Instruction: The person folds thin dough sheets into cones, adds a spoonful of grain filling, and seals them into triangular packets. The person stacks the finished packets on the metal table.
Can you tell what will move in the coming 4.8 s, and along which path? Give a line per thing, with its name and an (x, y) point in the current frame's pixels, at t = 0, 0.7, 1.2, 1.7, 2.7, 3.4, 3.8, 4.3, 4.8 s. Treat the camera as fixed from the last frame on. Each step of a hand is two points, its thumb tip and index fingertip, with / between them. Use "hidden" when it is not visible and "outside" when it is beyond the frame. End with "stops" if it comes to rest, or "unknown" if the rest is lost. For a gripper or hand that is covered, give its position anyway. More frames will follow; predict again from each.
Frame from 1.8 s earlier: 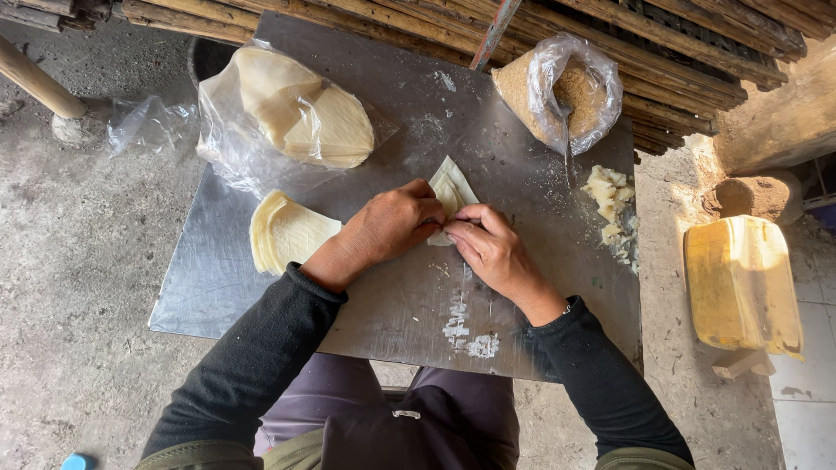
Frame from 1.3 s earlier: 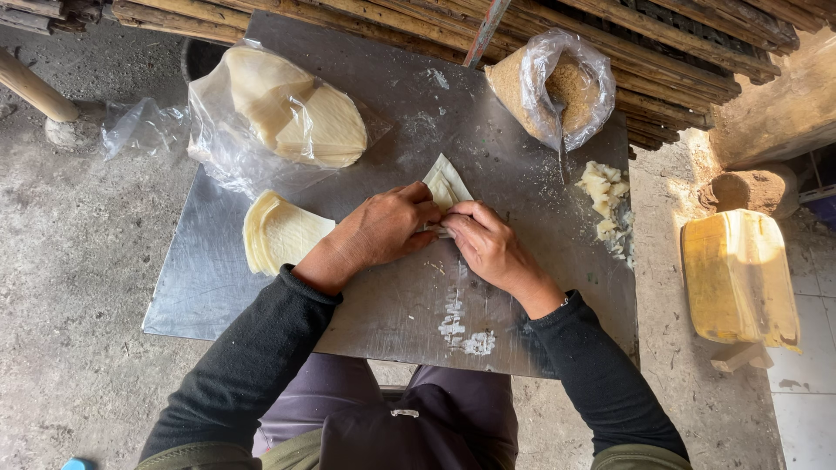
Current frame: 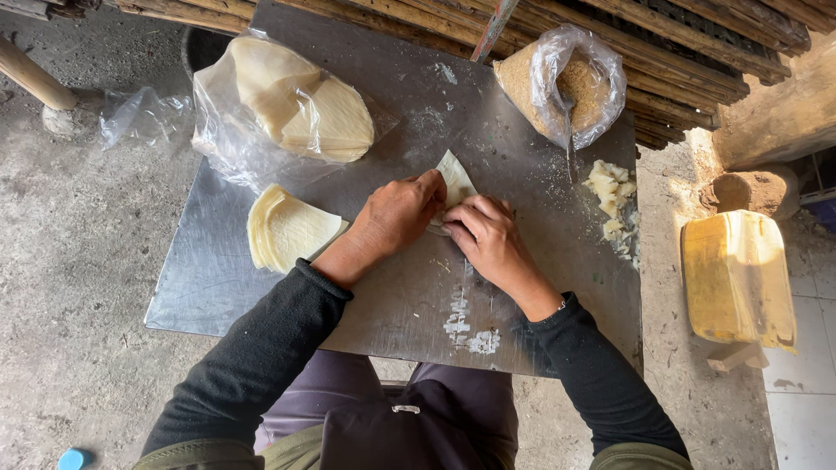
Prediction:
thin triangular dough sheet: (447, 209) (443, 207) (442, 204) (441, 200) (441, 187) (447, 168) (472, 354) hidden hidden
left hand: (440, 201)/(434, 195) (435, 212)/(430, 197) (435, 205)/(431, 199) (437, 196)/(431, 193) (437, 205)/(432, 167) (433, 209)/(429, 172) (433, 203)/(425, 186) (430, 210)/(418, 189) (428, 207)/(422, 193)
right hand: (447, 231)/(451, 222) (444, 220)/(450, 213) (444, 216)/(451, 209) (448, 210)/(452, 205) (448, 192)/(457, 148) (467, 167)/(462, 155) (492, 351)/(478, 350) (434, 336)/(436, 329) (547, 272)/(542, 244)

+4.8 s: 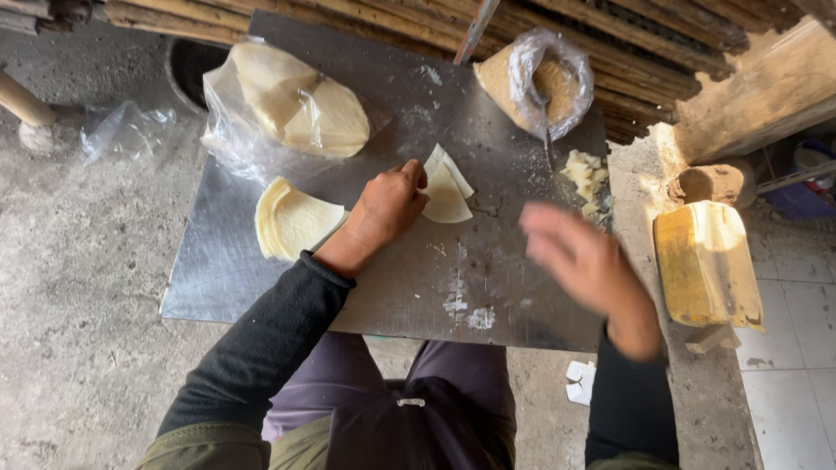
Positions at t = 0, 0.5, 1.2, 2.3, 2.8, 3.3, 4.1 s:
metal spoon: (545, 131) (556, 106) (578, 113) (494, 215) (484, 215) (496, 207) (554, 111)
thin triangular dough sheet: (444, 198) (458, 203) (466, 206) (449, 206) stops
left hand: (423, 197)/(416, 184) (421, 211)/(416, 205) (424, 214)/(417, 205) (417, 207)/(414, 200) (414, 208)/(413, 199) (415, 207)/(415, 198) (417, 210)/(420, 202)
right hand: (538, 249)/(532, 223) (565, 136)/(568, 112) (598, 128)/(595, 122) (541, 227)/(530, 218) (526, 245)/(521, 234) (546, 234)/(538, 222) (555, 156)/(574, 132)

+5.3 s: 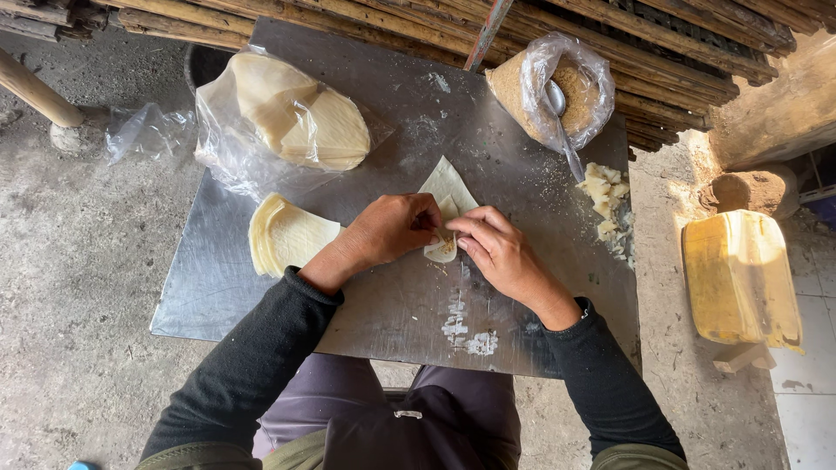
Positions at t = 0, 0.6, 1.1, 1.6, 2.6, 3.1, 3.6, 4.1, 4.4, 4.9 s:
thin triangular dough sheet: (443, 235) (442, 234) (445, 232) (443, 227) (445, 223) stops
left hand: (433, 237)/(432, 224) (437, 246)/(435, 233) (436, 243)/(435, 235) (434, 268)/(438, 239) (437, 229)/(432, 219) (436, 237)/(431, 226) (436, 231)/(431, 220) (437, 218)/(428, 212) (434, 217)/(424, 208) (433, 215)/(431, 209)
right hand: (461, 239)/(451, 228) (453, 245)/(448, 238) (457, 251)/(448, 239) (459, 250)/(453, 236) (448, 244)/(451, 236) (446, 234)/(450, 227) (449, 233)/(452, 225) (449, 228)/(453, 220) stops

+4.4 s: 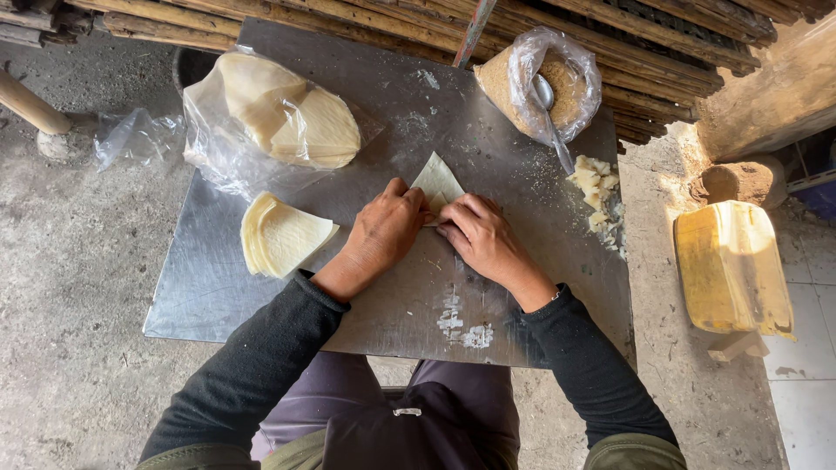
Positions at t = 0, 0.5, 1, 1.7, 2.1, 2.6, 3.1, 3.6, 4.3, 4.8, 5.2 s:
metal spoon: (551, 121) (551, 121) (551, 121) (551, 121) (551, 121) (551, 121) (551, 121) (551, 121) (554, 118) (562, 129) (580, 125)
thin triangular dough sheet: (432, 217) (435, 216) (435, 212) (436, 219) (437, 212) (418, 417) hidden hidden hidden hidden hidden
left hand: (428, 216)/(417, 207) (426, 214)/(424, 208) (421, 211)/(422, 203) (423, 229)/(433, 211) (426, 217)/(427, 205) (416, 200)/(404, 193) (414, 201)/(413, 190) (417, 206)/(414, 195) (427, 215)/(421, 202) stops
right hand: (443, 225)/(447, 215) (443, 223)/(445, 213) (445, 218)/(446, 209) (429, 242)/(436, 194) (442, 224)/(444, 203) (437, 412)/(432, 398) (396, 358)/(401, 344) (559, 186)/(581, 151) (574, 132)/(570, 124) (588, 142)/(582, 134) (615, 145)/(606, 137)

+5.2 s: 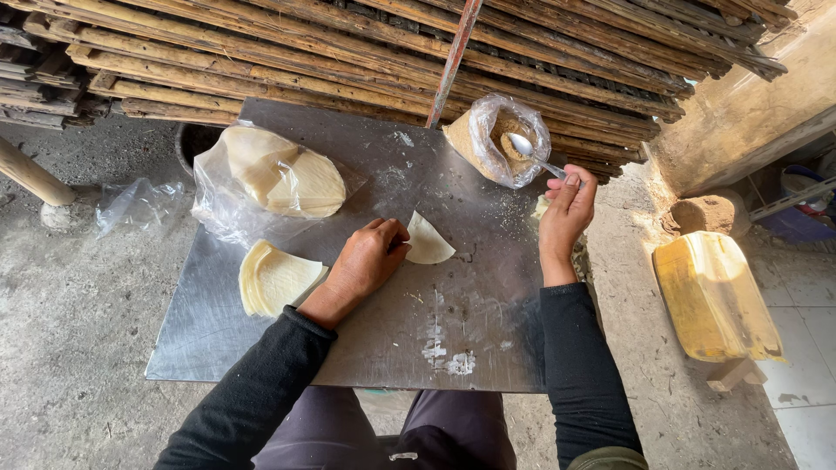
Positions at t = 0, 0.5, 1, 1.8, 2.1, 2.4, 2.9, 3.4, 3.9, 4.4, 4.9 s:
metal spoon: (541, 161) (545, 162) (467, 229) (460, 235) (459, 235) (470, 230) (543, 163) (508, 155) stops
left hand: (406, 248)/(402, 238) (402, 246)/(397, 239) (392, 240)/(393, 235) (390, 239)/(392, 234) (391, 239)/(392, 234) (392, 239)/(394, 233) (400, 237)/(400, 230) (406, 238)/(405, 230) (407, 244)/(405, 233) (414, 247)/(414, 233) (414, 248)/(417, 238)
right hand: (574, 176)/(565, 170) (589, 182)/(578, 174) (523, 232)/(510, 226) (511, 241)/(500, 236) (511, 240)/(498, 236) (529, 229)/(515, 226) (581, 175)/(573, 170) (478, 240)/(477, 225) (445, 250)/(440, 245) (433, 248)/(430, 237) (429, 252)/(428, 244)

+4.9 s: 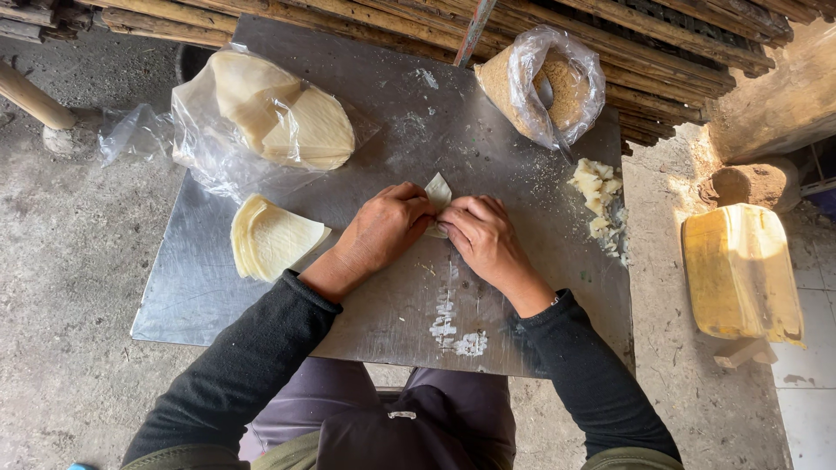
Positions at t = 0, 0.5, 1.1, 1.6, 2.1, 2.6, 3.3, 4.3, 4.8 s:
right hand: (444, 225)/(444, 216) (441, 239)/(442, 222) (448, 225)/(448, 219) (441, 237)/(443, 228) (438, 233)/(446, 224) (440, 230)/(446, 217) (443, 221)/(446, 217) (448, 213)/(448, 207) (449, 208)/(449, 201)

